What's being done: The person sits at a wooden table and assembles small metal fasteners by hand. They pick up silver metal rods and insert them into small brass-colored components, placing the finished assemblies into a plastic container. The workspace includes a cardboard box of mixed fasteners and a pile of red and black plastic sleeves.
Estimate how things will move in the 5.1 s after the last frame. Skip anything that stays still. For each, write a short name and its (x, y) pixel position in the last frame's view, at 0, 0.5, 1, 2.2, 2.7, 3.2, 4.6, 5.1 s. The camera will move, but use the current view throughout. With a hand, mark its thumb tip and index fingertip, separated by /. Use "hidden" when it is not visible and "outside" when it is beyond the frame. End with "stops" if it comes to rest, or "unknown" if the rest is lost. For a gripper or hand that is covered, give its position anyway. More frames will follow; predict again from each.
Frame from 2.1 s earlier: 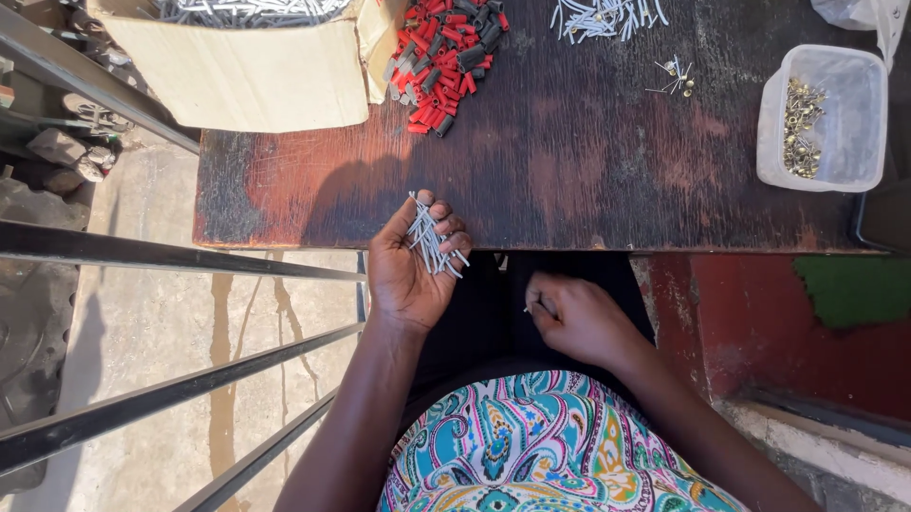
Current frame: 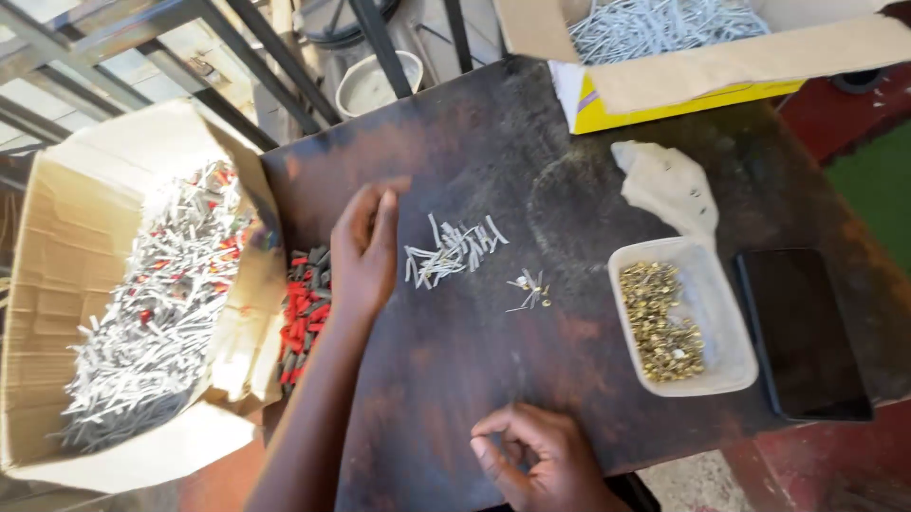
small bunch of silver rods: hidden hidden hidden (395, 297) (382, 293) (356, 294) (344, 295) (365, 299)
left hand: (397, 189)/(416, 176) (429, 298)/(406, 264) (417, 296)/(407, 288) (371, 277)/(392, 274) (353, 277)/(388, 259) (336, 274)/(355, 269) (319, 274)/(344, 272) (333, 274)/(360, 267)

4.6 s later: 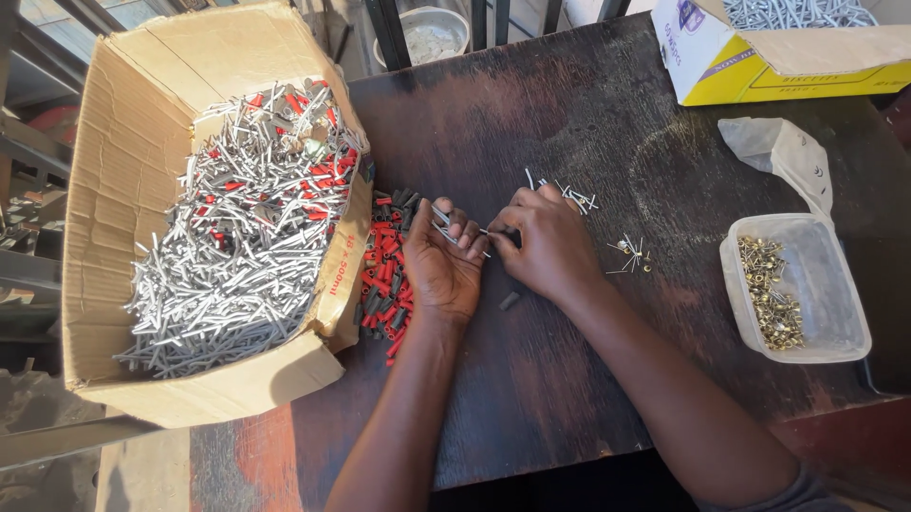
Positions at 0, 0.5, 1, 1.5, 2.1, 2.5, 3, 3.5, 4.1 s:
small bunch of silver rods: (447, 226) (470, 232) (521, 257) (489, 244) (455, 231) (466, 226) (480, 220) (493, 244) (496, 244)
black plastic sleeve: (508, 300) (508, 300) (563, 378) hidden hidden hidden hidden hidden hidden
left hand: (423, 200)/(450, 201) (440, 201)/(469, 198) (521, 221)/(526, 249) (519, 210)/(535, 232) (442, 191)/(465, 204) (500, 230)/(500, 222) (505, 214)/(507, 211) (490, 206)/(497, 200) (482, 209)/(507, 196)
right hand: (496, 239)/(496, 233) (493, 210)/(494, 206) (559, 384)/(546, 372) (403, 260)/(389, 240) (508, 264)/(509, 257) (525, 270)/(527, 260) (592, 167)/(597, 158) (563, 195)/(550, 184) (537, 194)/(538, 163)

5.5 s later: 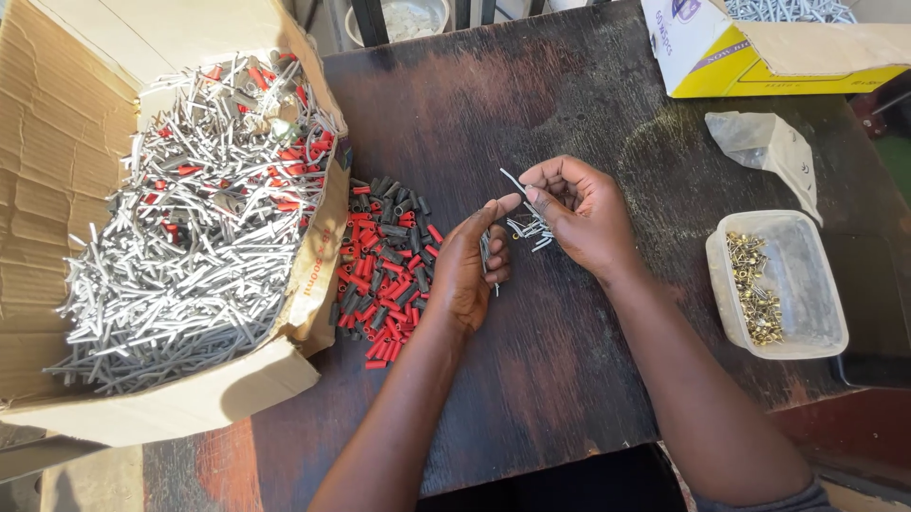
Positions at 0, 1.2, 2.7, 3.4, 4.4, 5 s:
small bunch of silver rods: (487, 252) (487, 234) (473, 236) (488, 243) (469, 239) (460, 240)
left hand: (495, 205)/(515, 199) (456, 198)/(501, 182) (445, 195)/(484, 186) (477, 203)/(502, 198) (450, 202)/(479, 197) (441, 198)/(466, 205)
right hand: (529, 190)/(526, 180) (560, 172)/(544, 163) (522, 214)/(524, 214) (509, 204)/(510, 196) (506, 235)/(507, 222) (505, 263)/(509, 259)

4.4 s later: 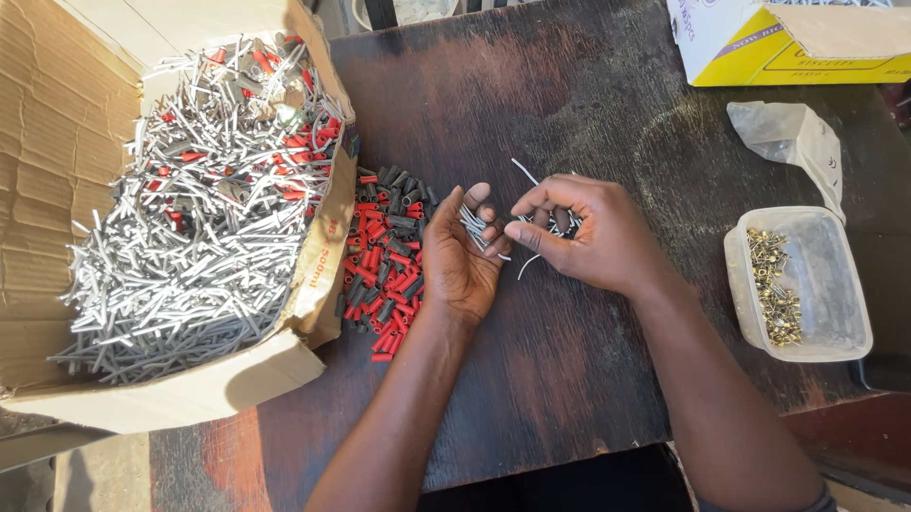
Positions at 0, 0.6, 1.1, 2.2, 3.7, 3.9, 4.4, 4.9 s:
left hand: (457, 190)/(487, 186) (448, 187)/(474, 193) (453, 187)/(476, 196) (457, 188)/(480, 197) (502, 197)/(508, 190) (495, 193)/(499, 186) (459, 187)/(486, 188) (459, 187)/(485, 193)
right hand: (515, 226)/(517, 212) (513, 254)/(517, 250) (539, 217)/(539, 202) (547, 202)/(545, 201) (506, 211)/(507, 213) (503, 212)/(504, 209) (529, 194)/(529, 175) (523, 246)/(525, 231)

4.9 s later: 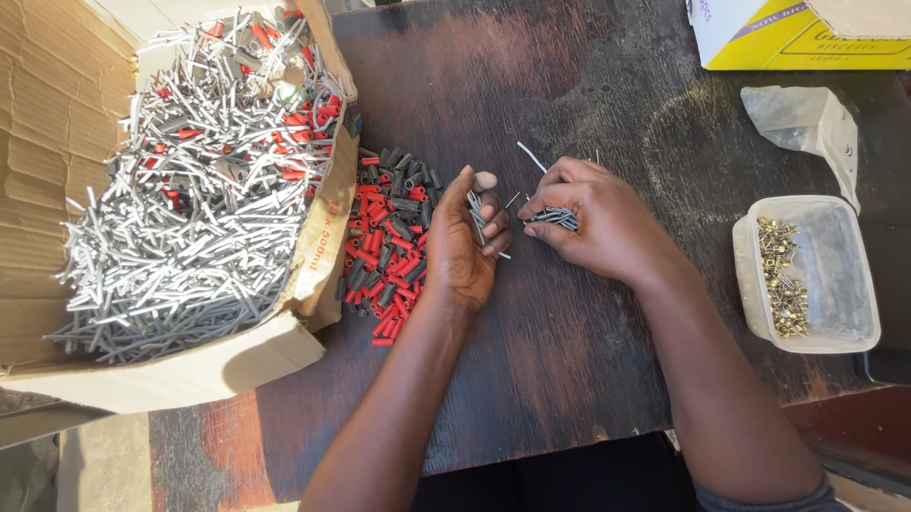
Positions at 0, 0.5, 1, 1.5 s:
right hand: (530, 233)/(532, 217) (544, 197)/(541, 195) (525, 229)/(528, 222) (528, 223)/(522, 207)

